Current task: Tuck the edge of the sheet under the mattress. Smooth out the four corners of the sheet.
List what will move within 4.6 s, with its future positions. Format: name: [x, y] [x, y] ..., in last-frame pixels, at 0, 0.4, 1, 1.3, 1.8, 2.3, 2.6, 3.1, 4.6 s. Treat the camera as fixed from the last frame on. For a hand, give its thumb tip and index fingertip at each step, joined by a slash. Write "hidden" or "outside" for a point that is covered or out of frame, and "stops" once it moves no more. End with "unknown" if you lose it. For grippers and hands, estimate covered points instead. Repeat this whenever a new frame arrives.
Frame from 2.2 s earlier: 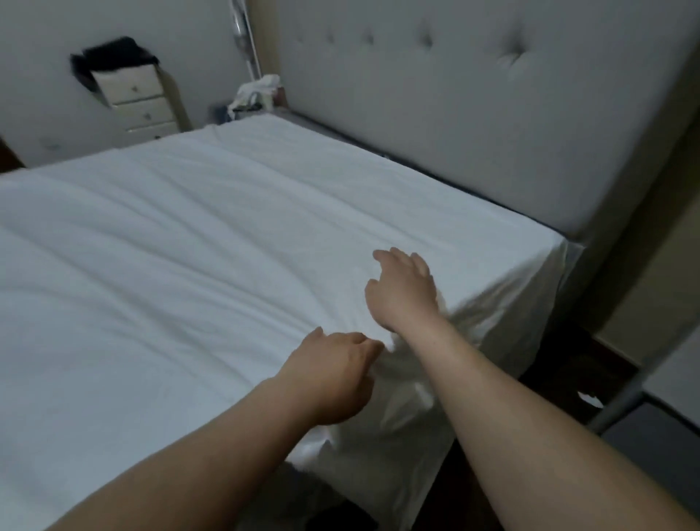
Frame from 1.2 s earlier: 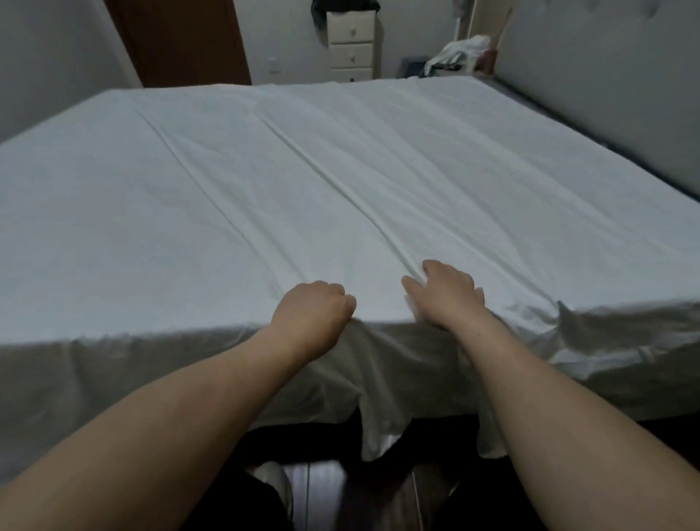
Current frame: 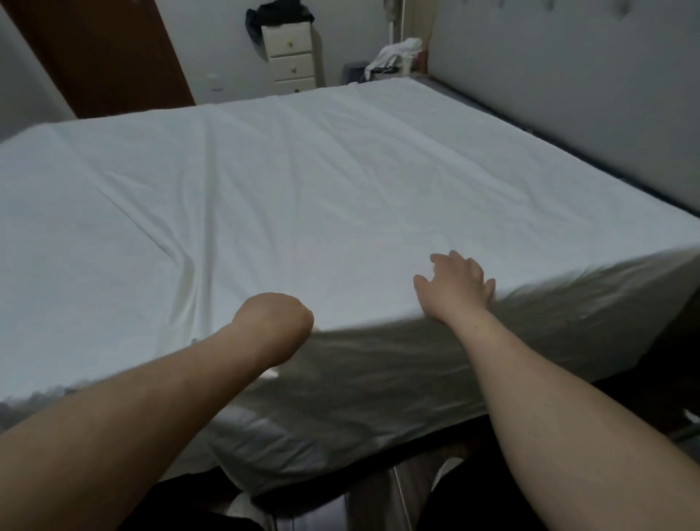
white bed sheet: [301, 219] [307, 214] [376, 199] [436, 185] [466, 182] [397, 176] [326, 193] [211, 230] [77, 257]
left hand: [270, 326]/[276, 337] [379, 309]/[379, 258] [486, 298]/[486, 267] [557, 281]/[550, 239] [601, 279]/[605, 240] [524, 263]/[521, 232] [392, 283]/[378, 255] [170, 342]/[179, 332] outside
right hand: [422, 275]/[432, 257] [478, 274]/[495, 257] [555, 268]/[585, 258] [598, 264]/[611, 252] [593, 223]/[605, 210] [602, 217]/[616, 203] [380, 252]/[385, 233] [245, 316]/[258, 297] outside

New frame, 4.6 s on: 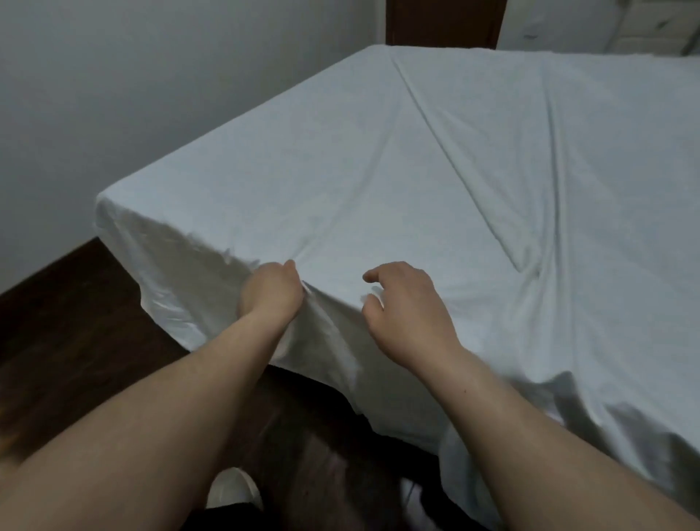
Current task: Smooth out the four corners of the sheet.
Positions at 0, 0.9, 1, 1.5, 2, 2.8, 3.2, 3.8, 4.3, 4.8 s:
white bed sheet: [470, 203] [477, 209] [476, 210] [471, 214] [472, 213] [484, 210] [574, 216] outside outside [687, 237]
left hand: [277, 270]/[276, 275] [246, 268]/[272, 304] [307, 265]/[320, 307] [335, 300]/[348, 307] [333, 276]/[341, 300] [310, 259]/[313, 275] [472, 340]/[438, 341] outside outside [612, 451]/[624, 365]
right hand: [375, 294]/[367, 275] [419, 326]/[441, 288] [413, 329]/[433, 291] [406, 347]/[421, 306] [521, 301]/[542, 308] [504, 320]/[556, 280] [579, 323]/[586, 304] outside outside [662, 364]/[693, 313]

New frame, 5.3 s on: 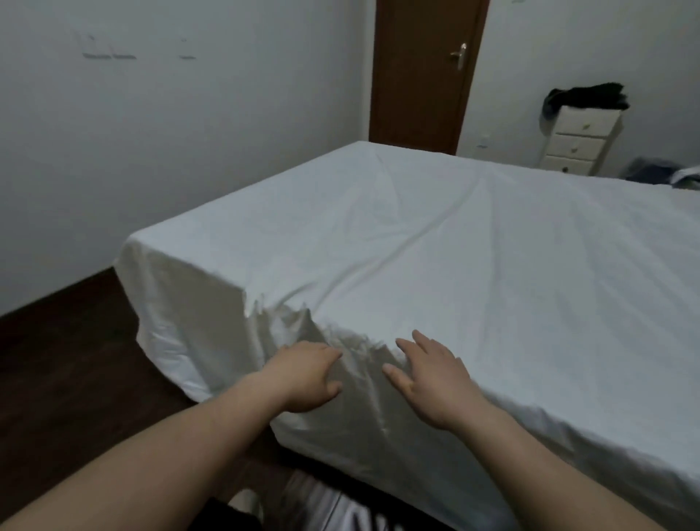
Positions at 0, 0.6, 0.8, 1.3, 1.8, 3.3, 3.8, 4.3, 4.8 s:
white bed sheet: [459, 274] [342, 232] [303, 223] [289, 214] [274, 219] [267, 220] [273, 221] stops
left hand: [346, 381]/[341, 345] [213, 268]/[214, 289] [195, 250]/[199, 270] [205, 260]/[199, 272] [195, 260]/[192, 270] [172, 236]/[176, 262] [169, 246]/[174, 257] [185, 256]/[183, 266] [154, 258]/[144, 260]
right hand: [385, 362]/[399, 335] [258, 298]/[268, 279] [214, 284]/[226, 272] [191, 270]/[227, 250] [192, 273]/[214, 260] [196, 279]/[213, 267] [201, 278]/[220, 262] [210, 290]/[231, 265] [212, 272]/[231, 248]

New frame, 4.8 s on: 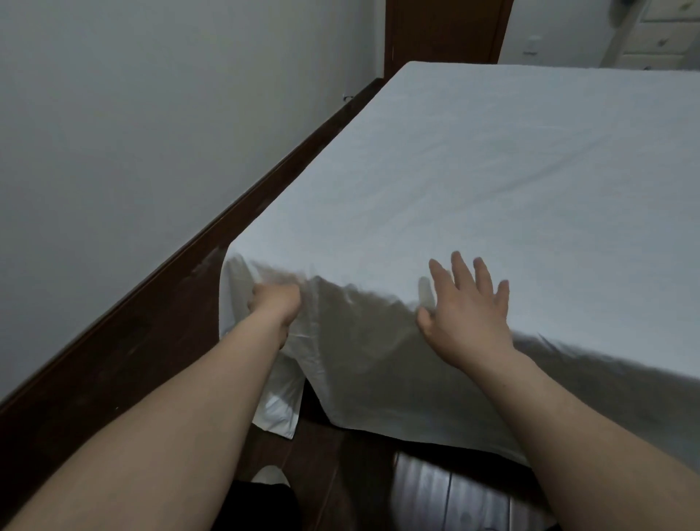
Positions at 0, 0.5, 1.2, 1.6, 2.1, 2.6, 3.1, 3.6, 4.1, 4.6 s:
white bed sheet: [503, 208] [440, 204] [470, 200] [579, 206] [600, 90] stops
left hand: [291, 285]/[263, 285] [233, 275]/[210, 251] [271, 254]/[250, 212] [390, 326]/[400, 281] [560, 375]/[579, 321] outside outside outside [318, 272]/[314, 264] [245, 258]/[248, 231]
right hand: [422, 305]/[434, 260] [337, 309]/[328, 268] [385, 265]/[395, 241] [490, 346]/[511, 303] [663, 398]/[689, 351] outside outside outside [375, 281]/[382, 265] [274, 251]/[286, 231]

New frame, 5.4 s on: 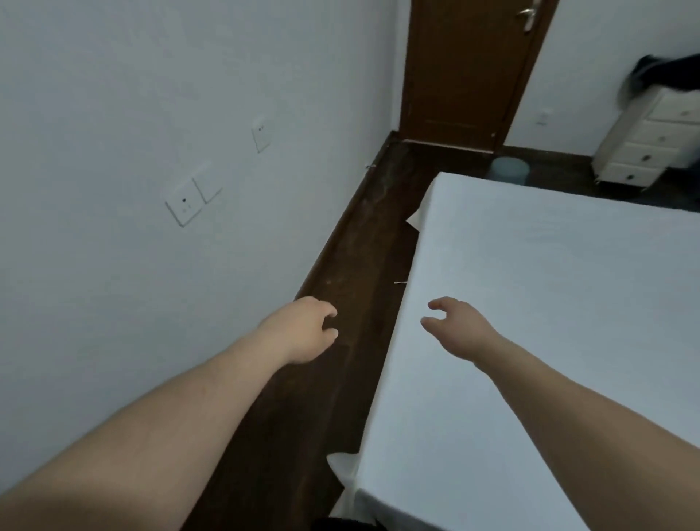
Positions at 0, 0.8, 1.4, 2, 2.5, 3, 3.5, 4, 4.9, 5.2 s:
white bed sheet: [558, 317] [558, 317] [558, 317] [558, 317] [558, 317] [558, 317] [558, 317] [518, 200] [578, 367] [578, 367]
left hand: [338, 328]/[336, 306] [392, 140]/[399, 139] [479, 94]/[488, 98] [541, 87]/[551, 93] [536, 109]/[542, 120] [494, 116]/[497, 128] [461, 169]/[459, 181] [464, 171]/[460, 183] [486, 173]/[487, 184] [469, 197]/[470, 208]
right hand: [426, 317]/[431, 302] [429, 166]/[438, 169] [491, 129]/[503, 137] [542, 123]/[552, 134] [512, 131]/[513, 145] [461, 123]/[457, 135] [440, 167]/[439, 177] [450, 177]/[452, 188] [459, 180]/[459, 191] [434, 207]/[433, 218]

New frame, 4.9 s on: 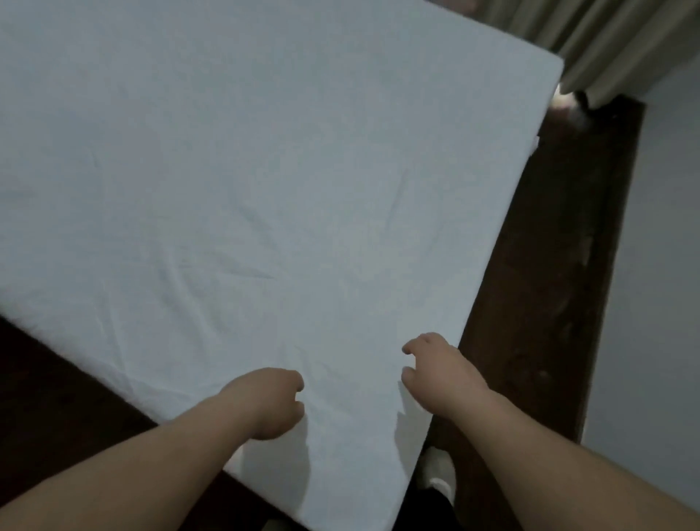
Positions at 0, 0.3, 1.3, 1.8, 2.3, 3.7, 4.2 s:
white bed sheet: [273, 175] [273, 175] [408, 117] [397, 112] [227, 119] stops
left hand: [302, 396]/[301, 378] [403, 291]/[396, 279] [475, 239]/[470, 216] [494, 261]/[484, 261] [354, 303]/[341, 285] unknown
right hand: [408, 363]/[404, 343] [482, 295]/[475, 283] [496, 210]/[489, 187] [506, 228]/[497, 210] [447, 281]/[442, 247] outside outside

